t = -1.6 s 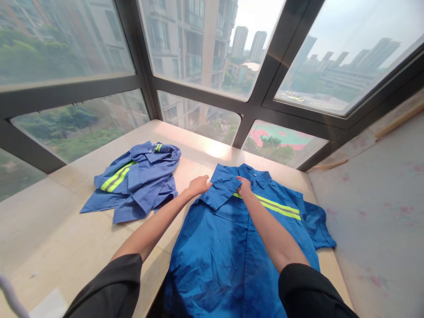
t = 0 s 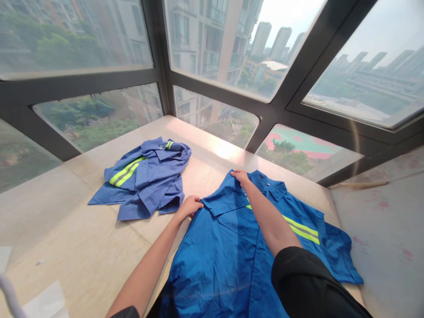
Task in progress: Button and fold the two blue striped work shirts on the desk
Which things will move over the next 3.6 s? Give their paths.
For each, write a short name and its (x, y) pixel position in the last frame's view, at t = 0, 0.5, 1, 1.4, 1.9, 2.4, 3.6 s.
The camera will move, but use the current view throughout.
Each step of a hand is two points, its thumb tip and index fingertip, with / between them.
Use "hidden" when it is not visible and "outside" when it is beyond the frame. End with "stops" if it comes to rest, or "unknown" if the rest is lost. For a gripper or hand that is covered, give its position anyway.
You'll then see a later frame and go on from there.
bright blue work shirt with yellow stripes: (252, 247) (250, 247) (251, 247) (252, 250) (251, 251) (247, 255) (239, 239)
left hand: (203, 207)/(202, 207) (210, 192)/(209, 200) (216, 196)/(212, 199) (207, 192)/(205, 194) (221, 218)/(219, 200) (214, 209)/(212, 195) (317, 247)/(311, 232)
right hand: (229, 174)/(231, 174) (223, 182)/(222, 175) (225, 185)/(227, 177) (224, 185)/(227, 176) (234, 191)/(233, 181) (283, 246)/(286, 231) (336, 246)/(334, 243)

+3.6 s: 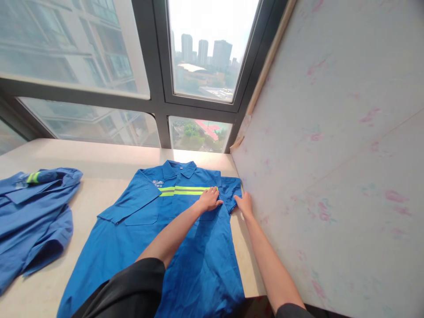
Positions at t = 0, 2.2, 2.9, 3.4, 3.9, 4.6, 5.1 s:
bright blue work shirt with yellow stripes: (166, 234) (167, 238) (168, 237) (173, 229) (172, 226) stops
right hand: (234, 193)/(236, 191) (210, 202)/(208, 192) (225, 213)/(224, 205) (229, 221)/(225, 216) (220, 216)/(215, 207) (210, 218)/(216, 203) (211, 218)/(217, 203)

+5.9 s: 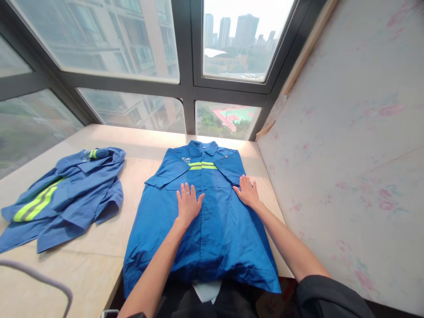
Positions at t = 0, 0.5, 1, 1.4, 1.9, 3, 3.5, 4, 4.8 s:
bright blue work shirt with yellow stripes: (201, 205) (200, 206) (198, 207) (199, 208) (199, 206) (198, 211) (197, 216) (195, 214) (189, 218)
left hand: (202, 195)/(193, 186) (192, 202)/(188, 190) (179, 216)/(172, 204) (161, 235)/(150, 223) (151, 241)/(146, 227) (166, 282)/(182, 257) (159, 283)/(172, 268) (138, 280)/(150, 266) (118, 257)/(117, 253)
right hand: (235, 187)/(240, 178) (219, 207)/(223, 193) (215, 211)/(215, 202) (202, 241)/(201, 224) (241, 243)/(237, 228) (239, 280)/(219, 262) (241, 282)/(227, 273) (243, 263)/(240, 264) (250, 245)/(261, 250)

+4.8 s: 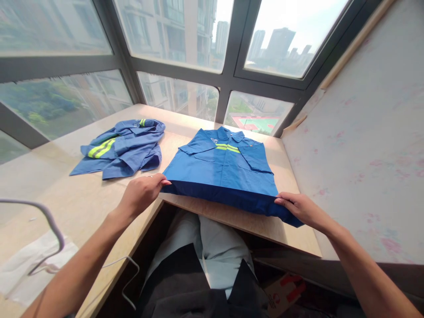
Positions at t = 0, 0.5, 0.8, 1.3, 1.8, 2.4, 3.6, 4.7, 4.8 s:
bright blue work shirt with yellow stripes: (224, 168) (225, 180) (228, 174) (229, 178) (227, 169) (224, 172) (224, 167) (222, 163) (223, 163)
left hand: (167, 182)/(163, 184) (127, 155)/(132, 155) (159, 131)/(151, 132) (178, 138)/(167, 138) (196, 122)/(192, 122) (196, 132)/(195, 133) (217, 153)/(212, 144) (214, 166)/(207, 158) (214, 167)/(207, 158)
right hand: (275, 199)/(283, 209) (305, 190)/(315, 203) (290, 161)/(300, 167) (284, 164)/(292, 171) (276, 143)/(282, 152) (260, 146)/(265, 152) (267, 157)/(269, 160) (272, 189)/(276, 189) (276, 189)/(277, 187)

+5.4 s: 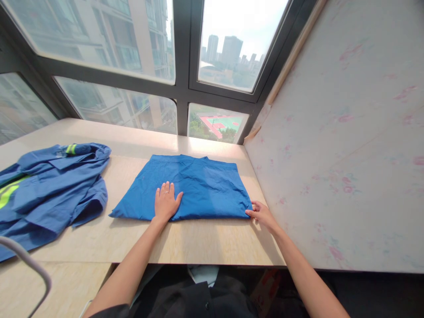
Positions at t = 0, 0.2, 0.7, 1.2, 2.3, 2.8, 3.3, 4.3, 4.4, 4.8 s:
bright blue work shirt with yellow stripes: (190, 187) (191, 187) (191, 187) (191, 187) (191, 188) (194, 188) (195, 189) (193, 189) (194, 189) (197, 194)
left hand: (181, 193)/(173, 184) (181, 193)/(172, 184) (181, 193)/(173, 184) (181, 193)/(173, 184) (181, 193)/(173, 184) (181, 193)/(173, 184) (181, 193)/(173, 184) (138, 203)/(132, 193) (136, 203)/(131, 193) (136, 208)/(133, 200)
right hand: (245, 210)/(248, 204) (249, 208)/(252, 206) (252, 208)/(250, 202) (251, 212)/(250, 206) (250, 212)/(251, 204) (249, 215)/(249, 208) (255, 215)/(253, 210) (224, 204)/(223, 196) (229, 205)/(227, 196) (234, 212)/(233, 202)

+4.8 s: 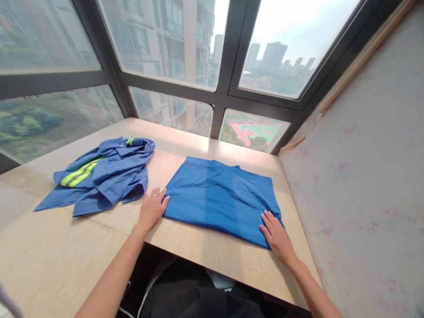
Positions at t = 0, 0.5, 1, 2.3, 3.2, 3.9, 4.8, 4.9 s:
bright blue work shirt with yellow stripes: (222, 198) (228, 211) (232, 213) (236, 222) (238, 222) (213, 210) (237, 206) (238, 206)
left hand: (167, 198)/(166, 190) (152, 225)/(143, 224) (157, 217)/(157, 217) (170, 217)/(172, 213) (221, 231)/(219, 211) (221, 218)/(218, 196) (271, 231)/(266, 215) (279, 230)/(272, 212)
right hand: (260, 227)/(259, 215) (236, 209)/(237, 198) (208, 191)/(211, 182) (213, 199)/(215, 189) (210, 181)/(212, 177) (204, 157)/(206, 154) (247, 182)/(247, 183) (249, 181)/(249, 181)

